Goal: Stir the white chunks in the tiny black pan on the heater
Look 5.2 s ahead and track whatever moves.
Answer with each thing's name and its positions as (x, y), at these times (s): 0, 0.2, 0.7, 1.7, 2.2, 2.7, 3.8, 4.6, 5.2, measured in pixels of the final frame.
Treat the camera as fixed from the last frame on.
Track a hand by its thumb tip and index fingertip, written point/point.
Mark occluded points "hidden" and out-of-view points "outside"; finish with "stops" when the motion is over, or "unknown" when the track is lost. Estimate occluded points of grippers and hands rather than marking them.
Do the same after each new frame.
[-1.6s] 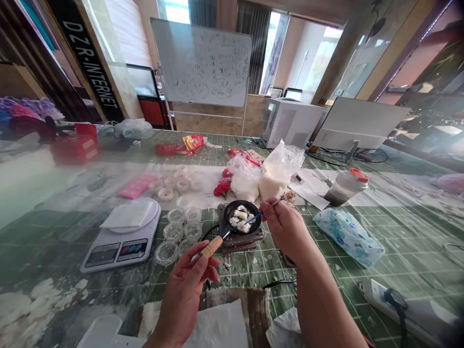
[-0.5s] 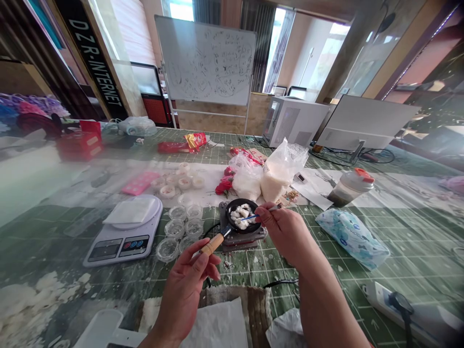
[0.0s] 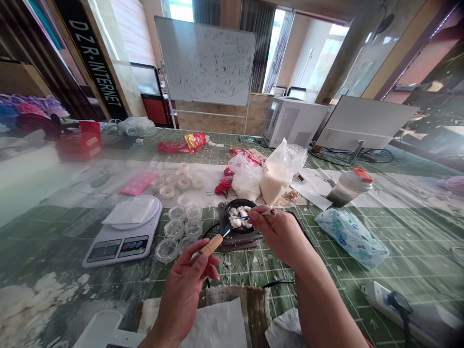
thin blue metal stirring spoon: (254, 216) (255, 210) (261, 209) (263, 211) (262, 212) (261, 209) (262, 216) (264, 212) (262, 210)
right hand: (255, 212)/(249, 223) (254, 206)/(250, 215) (261, 207)/(256, 216) (263, 208)/(261, 218) (261, 210)/(256, 218) (260, 208)/(256, 214) (263, 213)/(262, 228) (265, 210)/(262, 223) (262, 209)/(256, 212)

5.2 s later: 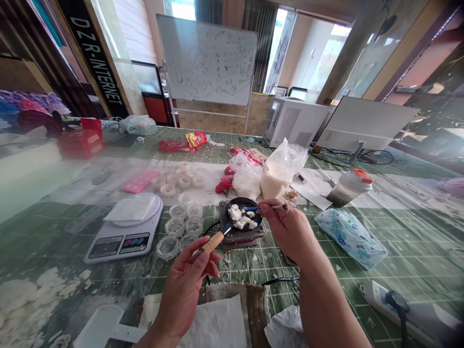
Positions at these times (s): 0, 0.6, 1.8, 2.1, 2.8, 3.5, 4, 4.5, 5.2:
thin blue metal stirring spoon: (262, 208) (259, 208) (263, 213) (261, 209) (263, 209) (265, 203) (262, 209) (254, 207) (254, 204)
right hand: (263, 207)/(257, 210) (260, 206)/(256, 211) (262, 211)/(259, 224) (263, 208)/(257, 215) (264, 205)/(260, 212) (264, 202)/(258, 204) (261, 205)/(259, 215) (251, 208)/(244, 208) (252, 202)/(244, 197)

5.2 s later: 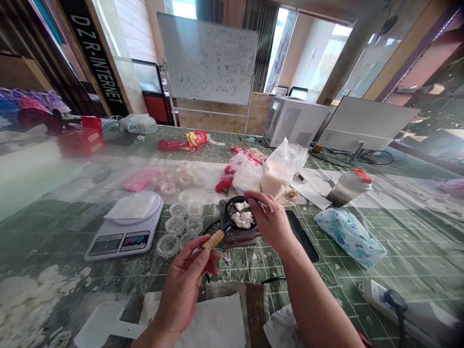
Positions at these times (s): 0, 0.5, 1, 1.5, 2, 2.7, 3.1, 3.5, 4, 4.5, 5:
thin blue metal stirring spoon: (254, 203) (250, 205) (258, 201) (267, 205) (262, 207) (262, 208) (263, 211) (261, 212) (261, 209) (255, 212) (261, 210)
right hand: (252, 201)/(244, 196) (250, 205)/(244, 204) (255, 201)/(249, 197) (266, 201)/(263, 209) (261, 206)/(257, 215) (261, 205)/(259, 213) (260, 208)/(258, 218) (257, 209)/(255, 220) (259, 207)/(256, 218) (257, 210)/(254, 221) (259, 208)/(257, 217)

